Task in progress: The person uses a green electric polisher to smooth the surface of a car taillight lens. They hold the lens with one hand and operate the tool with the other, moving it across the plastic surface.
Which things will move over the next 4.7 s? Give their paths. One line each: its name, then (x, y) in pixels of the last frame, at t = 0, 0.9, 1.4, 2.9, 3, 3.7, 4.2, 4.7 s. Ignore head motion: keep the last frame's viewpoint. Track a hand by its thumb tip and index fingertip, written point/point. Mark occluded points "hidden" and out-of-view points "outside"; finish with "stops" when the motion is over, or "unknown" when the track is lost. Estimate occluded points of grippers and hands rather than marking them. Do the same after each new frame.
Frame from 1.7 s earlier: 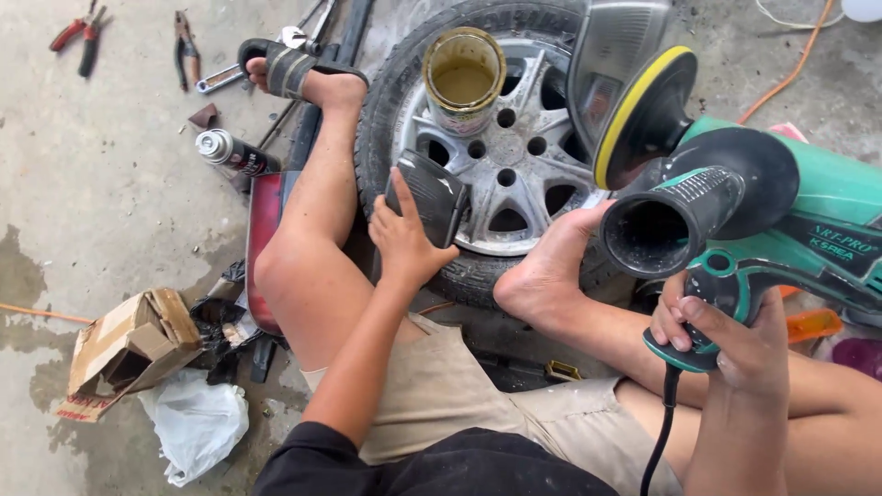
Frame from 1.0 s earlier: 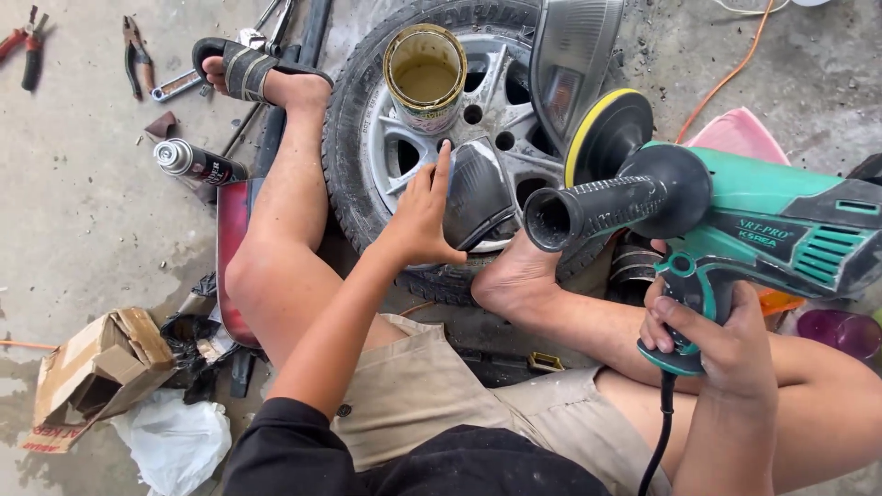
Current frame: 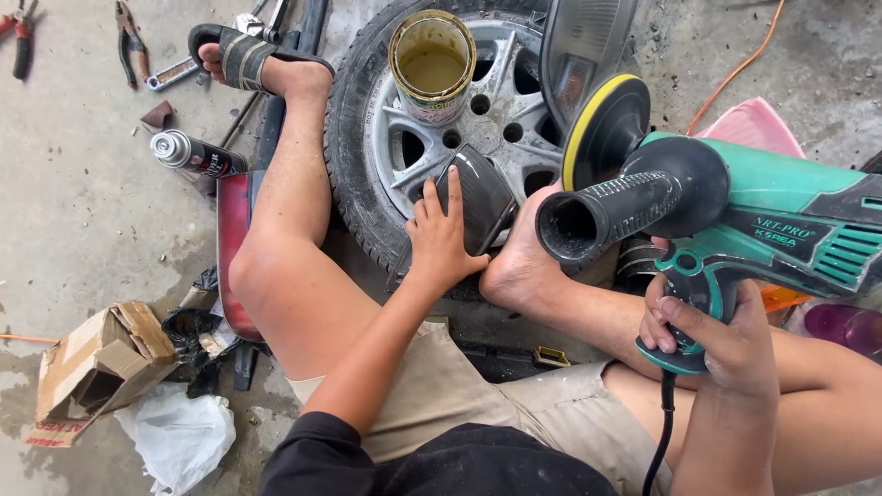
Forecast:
green electric polisher: (737, 209) (596, 177) (596, 167) (637, 221) (637, 225) (624, 216) (608, 209) (554, 181)
smoky gray car light lens: (473, 207) (453, 250) stops
left hand: (487, 262)/(451, 170) (441, 235)/(445, 219) (379, 198)/(371, 163) (380, 415)/(364, 341) (372, 430)/(356, 354) (335, 452)/(331, 344) (325, 390)/(341, 294) (462, 262)/(438, 183)
right hand: (659, 302)/(654, 240) (581, 278)/(587, 258) (580, 266)/(582, 243) (599, 328)/(618, 331) (602, 329)/(620, 328) (594, 320)/(594, 305) (583, 311)/(587, 298) (545, 279)/(563, 267)

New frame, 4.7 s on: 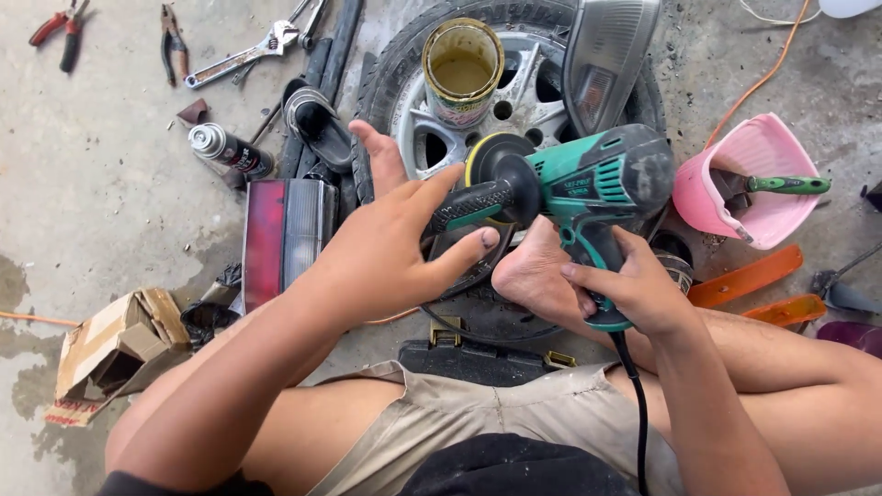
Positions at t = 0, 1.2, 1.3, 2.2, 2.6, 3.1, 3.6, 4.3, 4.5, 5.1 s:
green electric polisher: (572, 176) (559, 170) (561, 168) (557, 171) (554, 176) (560, 170) (554, 167) (547, 169) (542, 174) (559, 143)
left hand: (487, 238)/(465, 170) (488, 194)/(473, 175) (485, 193)/(471, 172) (485, 200)/(466, 175) (484, 207)/(469, 178) (485, 198)/(467, 173) (489, 201)/(470, 175) (481, 203)/(463, 174) (469, 205)/(461, 175) (492, 182)/(497, 154)
right hand: (560, 270)/(577, 260) (548, 249)/(566, 259) (549, 246)/(565, 254) (544, 256)/(563, 260) (544, 262)/(561, 263) (548, 256)/(564, 257) (545, 255)/(562, 256) (538, 256)/(554, 255) (537, 259)/(556, 261) (569, 206)/(575, 200)

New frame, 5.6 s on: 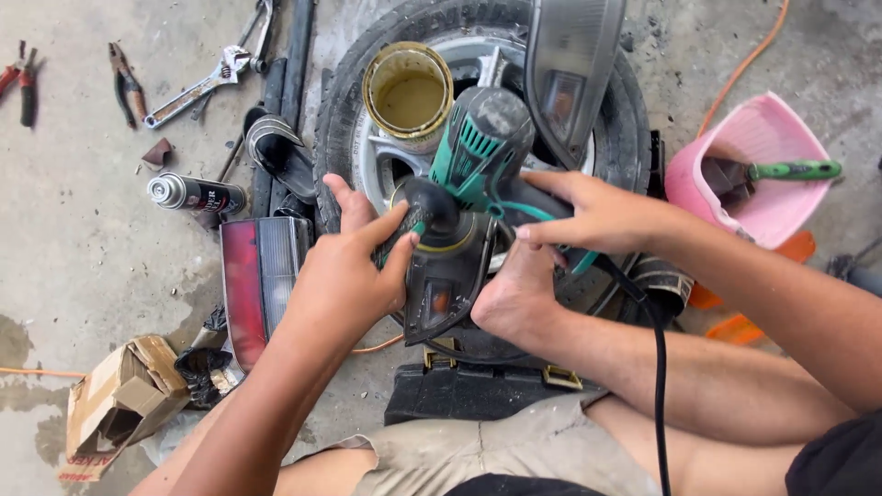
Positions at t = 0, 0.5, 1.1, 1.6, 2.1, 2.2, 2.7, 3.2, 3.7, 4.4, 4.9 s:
green electric polisher: (475, 158) (527, 180) (532, 217) (516, 243) (523, 217) (520, 229) (497, 293) (486, 315) (494, 273) (479, 284) (467, 252)
left hand: (417, 244)/(412, 211) (462, 259)/(460, 221) (472, 301)/(467, 258) (456, 326)/(451, 283) (356, 180)/(374, 168) (367, 168)/(400, 159) (352, 152)/(432, 166) (368, 132)/(436, 160) (375, 142)/(431, 160) (449, 358)/(431, 322) (434, 331)/(411, 277)
right hand: (520, 238)/(502, 198) (571, 236)/(557, 233) (571, 285)/(557, 245) (562, 310)/(545, 275) (570, 290)/(558, 236) (568, 298)/(556, 244) (551, 336)/(527, 286) (545, 353)/(508, 295) (560, 325)/(529, 268) (546, 344)/(520, 290) (551, 324)/(522, 259)

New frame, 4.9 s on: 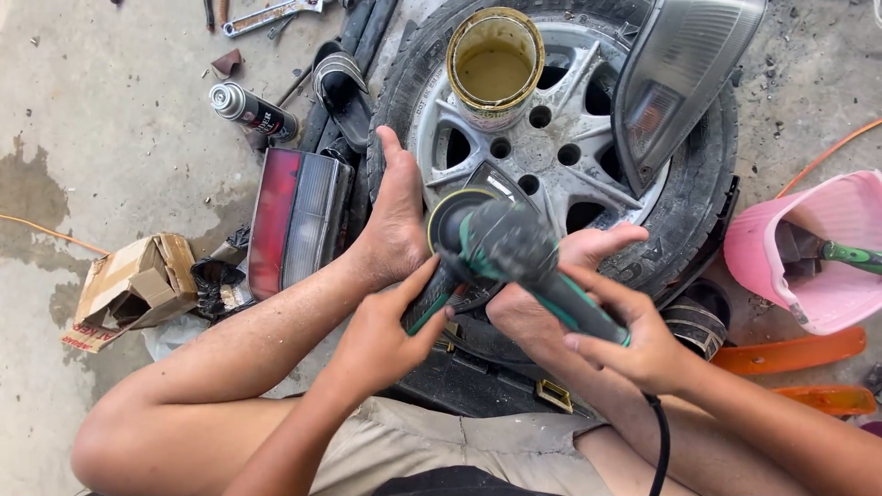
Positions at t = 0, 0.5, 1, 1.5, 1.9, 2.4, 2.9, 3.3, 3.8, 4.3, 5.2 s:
green electric polisher: (503, 244) (551, 162) (578, 146) (549, 169) (515, 221) (485, 265) (476, 283) (469, 292) (529, 201) (580, 164) (614, 182)
left hand: (447, 312)/(440, 252) (473, 239)/(478, 190) (498, 211)/(505, 170) (475, 251)/(477, 205) (458, 299)/(454, 248) (446, 327)/(441, 286) (446, 343)/(435, 305) (443, 352)/(435, 318) (456, 286)/(466, 242) (496, 226)/(513, 193) (523, 231)/(534, 202)
right hand: (567, 341)/(557, 268) (608, 286)/(596, 200) (632, 270)/(622, 189) (616, 287)/(598, 204) (596, 317)/(570, 244) (588, 345)/(553, 277) (579, 354)/(533, 290) (579, 363)/(528, 300) (609, 310)/(581, 224) (634, 286)/(619, 200) (647, 307)/(639, 219)

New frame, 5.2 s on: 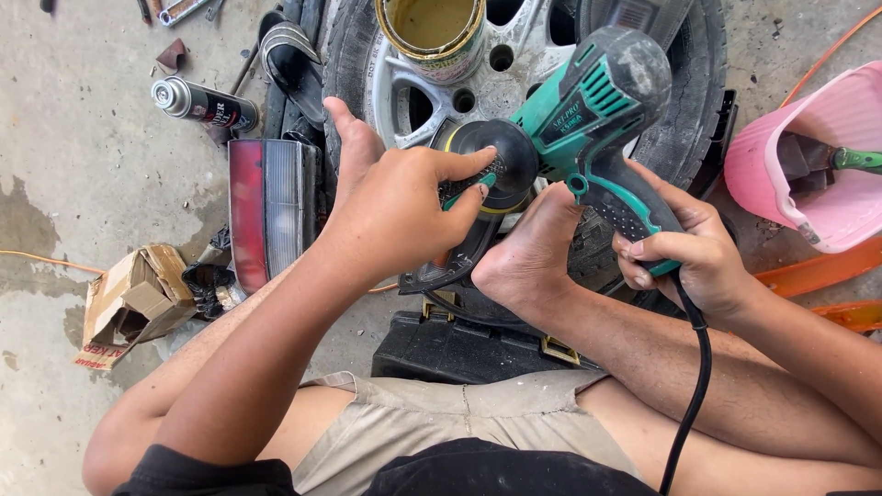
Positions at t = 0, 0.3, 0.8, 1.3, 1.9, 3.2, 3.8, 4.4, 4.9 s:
green electric polisher: (579, 117) (562, 98) (532, 76) (500, 65) (473, 61) (422, 195) (418, 249) (430, 263) (445, 201)
left hand: (480, 190)/(493, 155) (460, 176)/(481, 142) (434, 160)/(448, 126) (404, 149)/(423, 116) (386, 142)/(402, 105) (407, 288)/(377, 237) (423, 318)/(407, 283) (436, 325)/(424, 300) (426, 290)/(400, 237)
right hand: (633, 252)/(616, 156) (623, 235)/(600, 142) (601, 209)/(574, 119) (575, 189)/(546, 102) (557, 168)/(522, 81) (548, 264)/(478, 198) (550, 309)/(482, 249) (547, 310)/(486, 269) (573, 266)/(516, 202)

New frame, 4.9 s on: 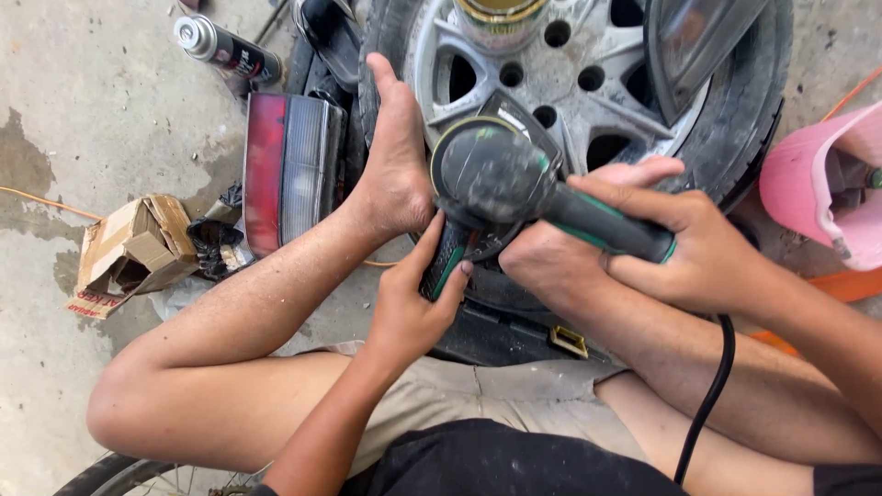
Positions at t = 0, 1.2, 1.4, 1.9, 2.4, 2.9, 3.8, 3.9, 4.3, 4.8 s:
green electric polisher: (496, 176) (477, 149) (466, 172) (472, 232) (475, 239) (534, 155) (596, 66) (594, 61) (604, 63) (647, 101)
left hand: (464, 267)/(442, 210) (444, 245)/(422, 194) (444, 263)/(423, 215) (464, 300)/(447, 260) (470, 314)/(454, 286) (481, 265)/(478, 219) (516, 171)/(535, 145) (514, 171)/(532, 146) (521, 169)/(530, 140) (557, 193)/(552, 147)
right hand: (623, 257)/(572, 185) (596, 234)/(543, 159) (581, 248)/(535, 177) (600, 297)/(544, 233) (590, 301)/(542, 245) (629, 242)/(596, 167) (677, 177)/(640, 111) (674, 175)/(636, 113) (675, 184)/(641, 144) (680, 222)/(656, 174)

